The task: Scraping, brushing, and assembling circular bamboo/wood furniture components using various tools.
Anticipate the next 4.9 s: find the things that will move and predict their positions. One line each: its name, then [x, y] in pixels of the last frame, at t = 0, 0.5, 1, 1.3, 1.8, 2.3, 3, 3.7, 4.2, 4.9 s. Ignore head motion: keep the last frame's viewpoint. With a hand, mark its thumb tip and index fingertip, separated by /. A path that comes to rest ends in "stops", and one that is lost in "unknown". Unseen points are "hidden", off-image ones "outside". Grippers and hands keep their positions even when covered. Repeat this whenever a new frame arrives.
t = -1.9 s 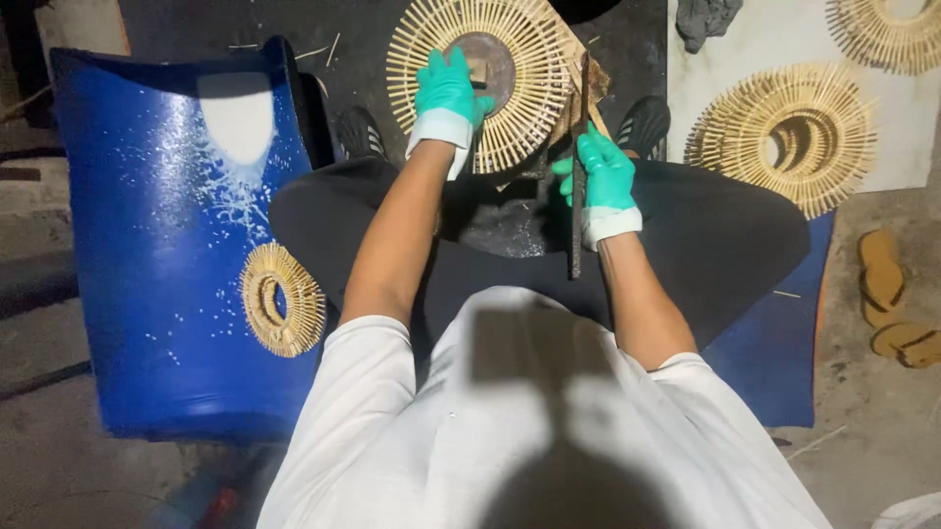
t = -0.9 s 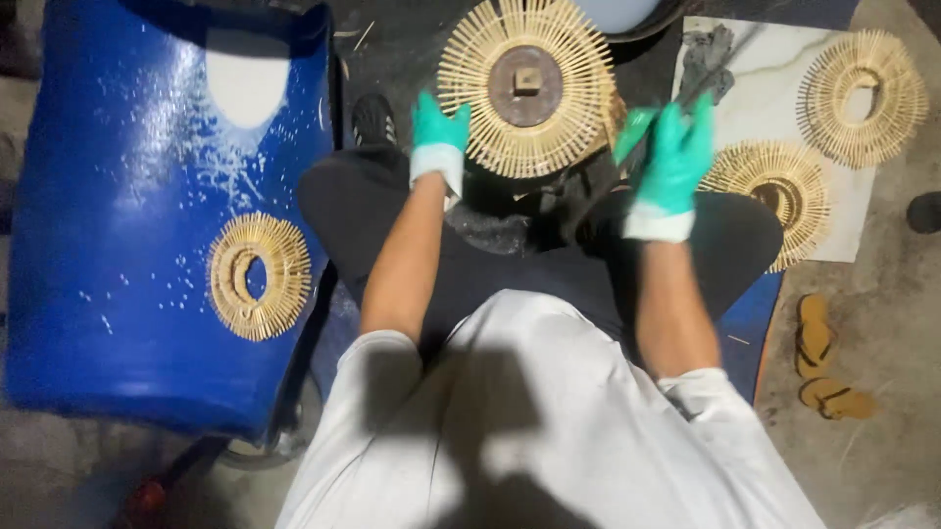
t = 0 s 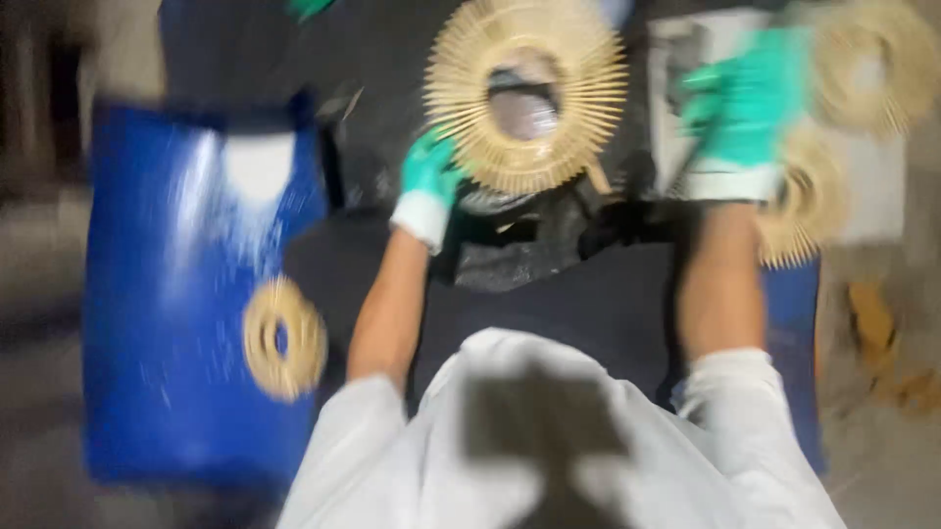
spoked bamboo ring: [525, 94] [748, 135] [818, 207] stops
spoked bamboo ring: [284, 339] [284, 339] [284, 339] [284, 339] [284, 339] [237, 300] [213, 369] [229, 450] outside [545, 164]
long flat metal file: [706, 110] [665, 44] [697, 65] [692, 120] [686, 179] [617, 172] [608, 167] [628, 245] [661, 181] [665, 281]
left hand: [449, 143]/[445, 127] [611, 116]/[617, 102] [605, 107]/[610, 93] [327, 110]/[313, 91] [250, 306]/[211, 303] [279, 311]/[250, 303] [333, 157]/[319, 116] [393, 116]/[404, 64] [380, 110]/[427, 32] [337, 156]/[411, 136]
right hand: [738, 44]/[731, 27] [646, 87]/[666, 56] [680, 55]/[696, 31] [709, 88]/[698, 96] [693, 147]/[671, 156] [612, 142]/[601, 151] [630, 105]/[610, 117] [652, 178]/[637, 168] [666, 144]/[636, 144] [650, 211]/[627, 191]

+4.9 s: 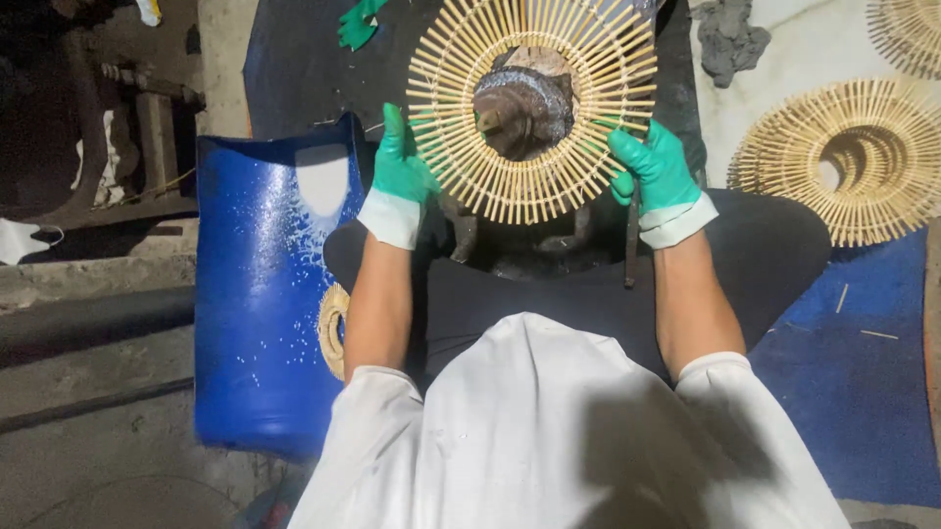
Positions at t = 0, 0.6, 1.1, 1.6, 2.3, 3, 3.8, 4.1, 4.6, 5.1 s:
spoked bamboo ring: [529, 106] [500, 86] [514, 84] [505, 84] [508, 78] [510, 71] [499, 81] [497, 85] [489, 77] [510, 80]
long flat metal file: [637, 198] [617, 201] [574, 198] [574, 202] [571, 217] [575, 205] [578, 220] [577, 210] [582, 226] [581, 215]
left hand: [391, 109]/[443, 99] [464, 130]/[453, 110] [474, 124]/[465, 105] [464, 122]/[452, 99] [459, 129]/[442, 110] [463, 125]/[442, 93] [450, 119]/[428, 98] [451, 120]/[428, 94] [454, 130]/[435, 108] [460, 130]/[440, 102]
right hand: [612, 136]/[603, 128] [630, 139]/[647, 104] [560, 170]/[547, 150] [556, 179]/[544, 158] [548, 188]/[529, 166] [555, 179]/[533, 159] [541, 172]/[530, 165] [553, 180]/[538, 159] [543, 175]/[531, 175] [558, 183]/[538, 163]

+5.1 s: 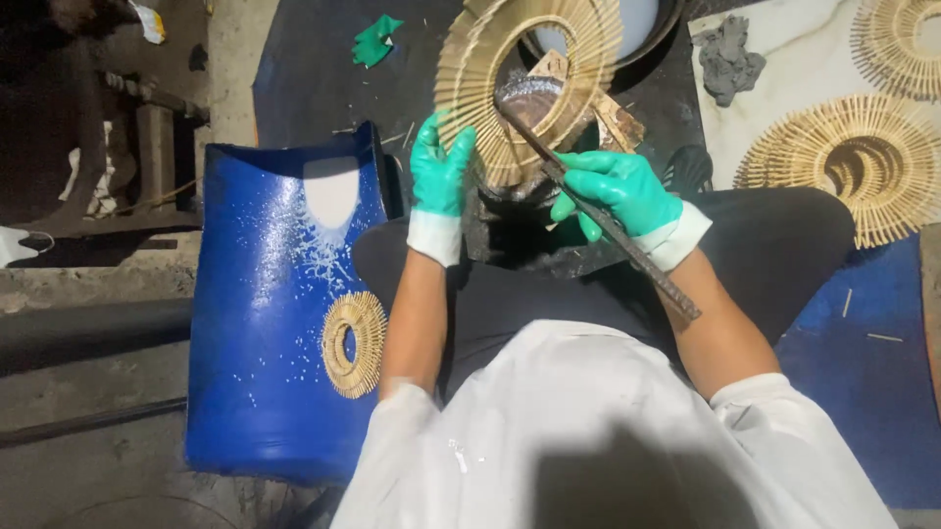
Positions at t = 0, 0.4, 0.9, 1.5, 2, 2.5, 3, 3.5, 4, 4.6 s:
spoked bamboo ring: [529, 76] [510, 85] [529, 77] [514, 83] [520, 81] [515, 88] [513, 88] [517, 91] [514, 95] [524, 103]
long flat metal file: [597, 209] [593, 224] [593, 214] [600, 221] [593, 198] [603, 221] [588, 200] [596, 217] [589, 190] [602, 224]
left hand: [473, 137]/[454, 111] [467, 143]/[447, 124] [469, 136]/[451, 116] [466, 140]/[448, 122] [468, 142]/[450, 124] [461, 139]/[445, 124] [469, 145]/[445, 124] [463, 145]/[445, 128] [465, 150]/[446, 134] [466, 153]/[450, 139]
right hand: [574, 178]/[553, 161] [554, 176]/[544, 189] [564, 183]/[544, 172] [561, 179]/[544, 163] [570, 168]/[550, 151] [565, 183]/[542, 169] [566, 172]/[545, 158] [567, 192]/[547, 177] [573, 170]/[554, 159] [570, 197]/[550, 186]

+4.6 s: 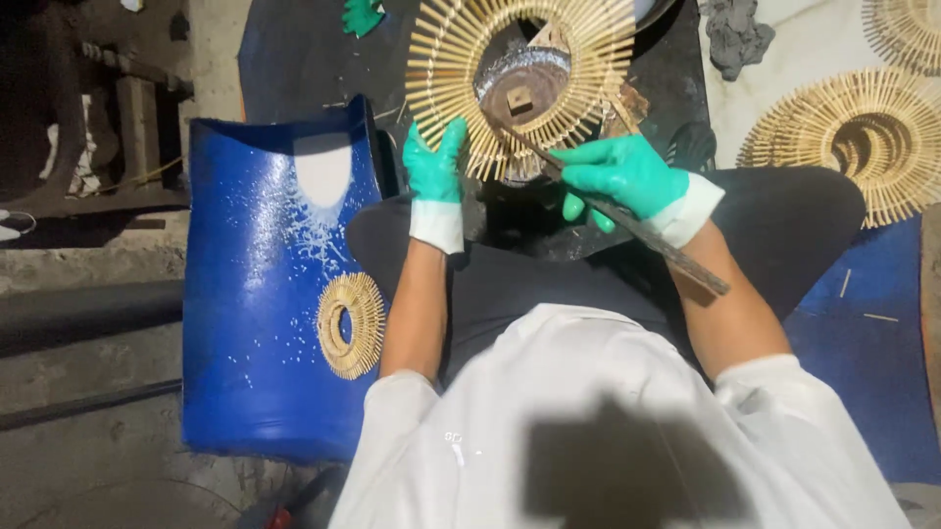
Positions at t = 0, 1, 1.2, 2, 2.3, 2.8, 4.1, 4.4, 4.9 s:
spoked bamboo ring: [522, 69] [491, 105] [491, 106] [479, 102] [482, 99] [490, 104] stops
long flat metal file: [606, 203] [584, 100] [574, 96] [566, 98] [579, 108] [576, 113] [588, 158] [585, 168] [586, 160]
round metal turntable mold: [522, 97] [522, 97] [522, 97] [491, 117] [492, 113] stops
left hand: [460, 124]/[442, 109] [448, 151]/[417, 131] [447, 145]/[428, 132] [508, 128]/[490, 73] [497, 135]/[504, 79] [506, 132]/[473, 84] [505, 134]/[492, 85] [508, 129]/[494, 84] [504, 137]/[502, 88]
right hand: [573, 175]/[551, 161] [553, 96]/[560, 99] [545, 87]/[553, 89] [539, 87]/[548, 92] [561, 90]/[565, 112] [574, 108]/[576, 94] [590, 143]/[586, 134] [590, 147]/[587, 140] [588, 140]/[584, 130]

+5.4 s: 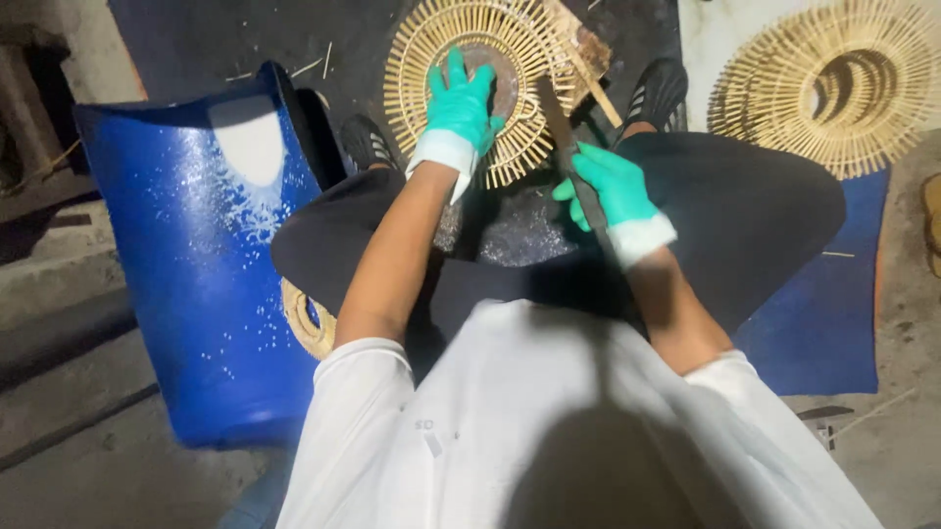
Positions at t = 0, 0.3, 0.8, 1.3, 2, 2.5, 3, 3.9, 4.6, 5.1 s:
spoked bamboo ring: [478, 88] [473, 90] [480, 91] [469, 100] [468, 109] [475, 103] [470, 96] stops
long flat metal file: [584, 191] [594, 198] [621, 199] [647, 173] [618, 203] [625, 202] [627, 140] [601, 186] [597, 206] [593, 194]
round metal turntable mold: [478, 84] [473, 86] [478, 88] [470, 95] [469, 102] [473, 99] [468, 89] stops
left hand: [497, 124]/[493, 71] [497, 120]/[489, 66] [487, 131]/[495, 86] [492, 124]/[462, 59] [486, 123]/[473, 71] [482, 133]/[476, 77] [490, 131]/[468, 61] [488, 130]/[470, 65] [507, 100]/[451, 65] [508, 116]/[469, 57]
right hand: [580, 158]/[569, 145] [597, 176]/[584, 164] [621, 159]/[613, 155] [575, 149]/[576, 121] [555, 157]/[553, 140] [557, 162]/[553, 148] [636, 118]/[629, 94] [607, 151]/[597, 137] [596, 172]/[585, 162] [596, 163]/[587, 152]

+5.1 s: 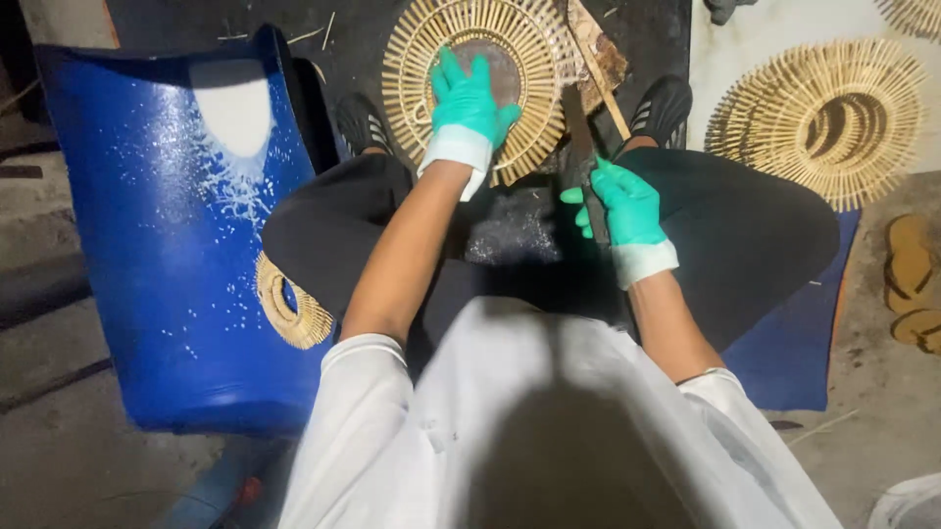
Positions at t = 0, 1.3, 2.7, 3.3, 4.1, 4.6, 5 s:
spoked bamboo ring: [479, 85] [484, 91] [495, 83] [499, 83] [501, 89] [490, 95] [504, 105]
long flat metal file: [593, 203] [582, 166] [606, 171] [604, 206] [616, 202] [648, 106] [610, 97]
round metal turntable mold: [479, 79] [484, 85] [495, 74] [500, 78] [502, 89] [490, 100] [490, 100]
left hand: [513, 114]/[479, 50] [501, 121]/[491, 54] [509, 117]/[488, 41] [502, 118]/[506, 42] [499, 125]/[508, 64] [431, 117]/[425, 93] [433, 115]/[429, 90]
right hand: [599, 172]/[590, 160] [580, 151]/[572, 135] [609, 159]/[603, 141] [610, 182]/[599, 171] [628, 173]/[619, 158] [645, 90]/[656, 59] [607, 86]/[620, 47]

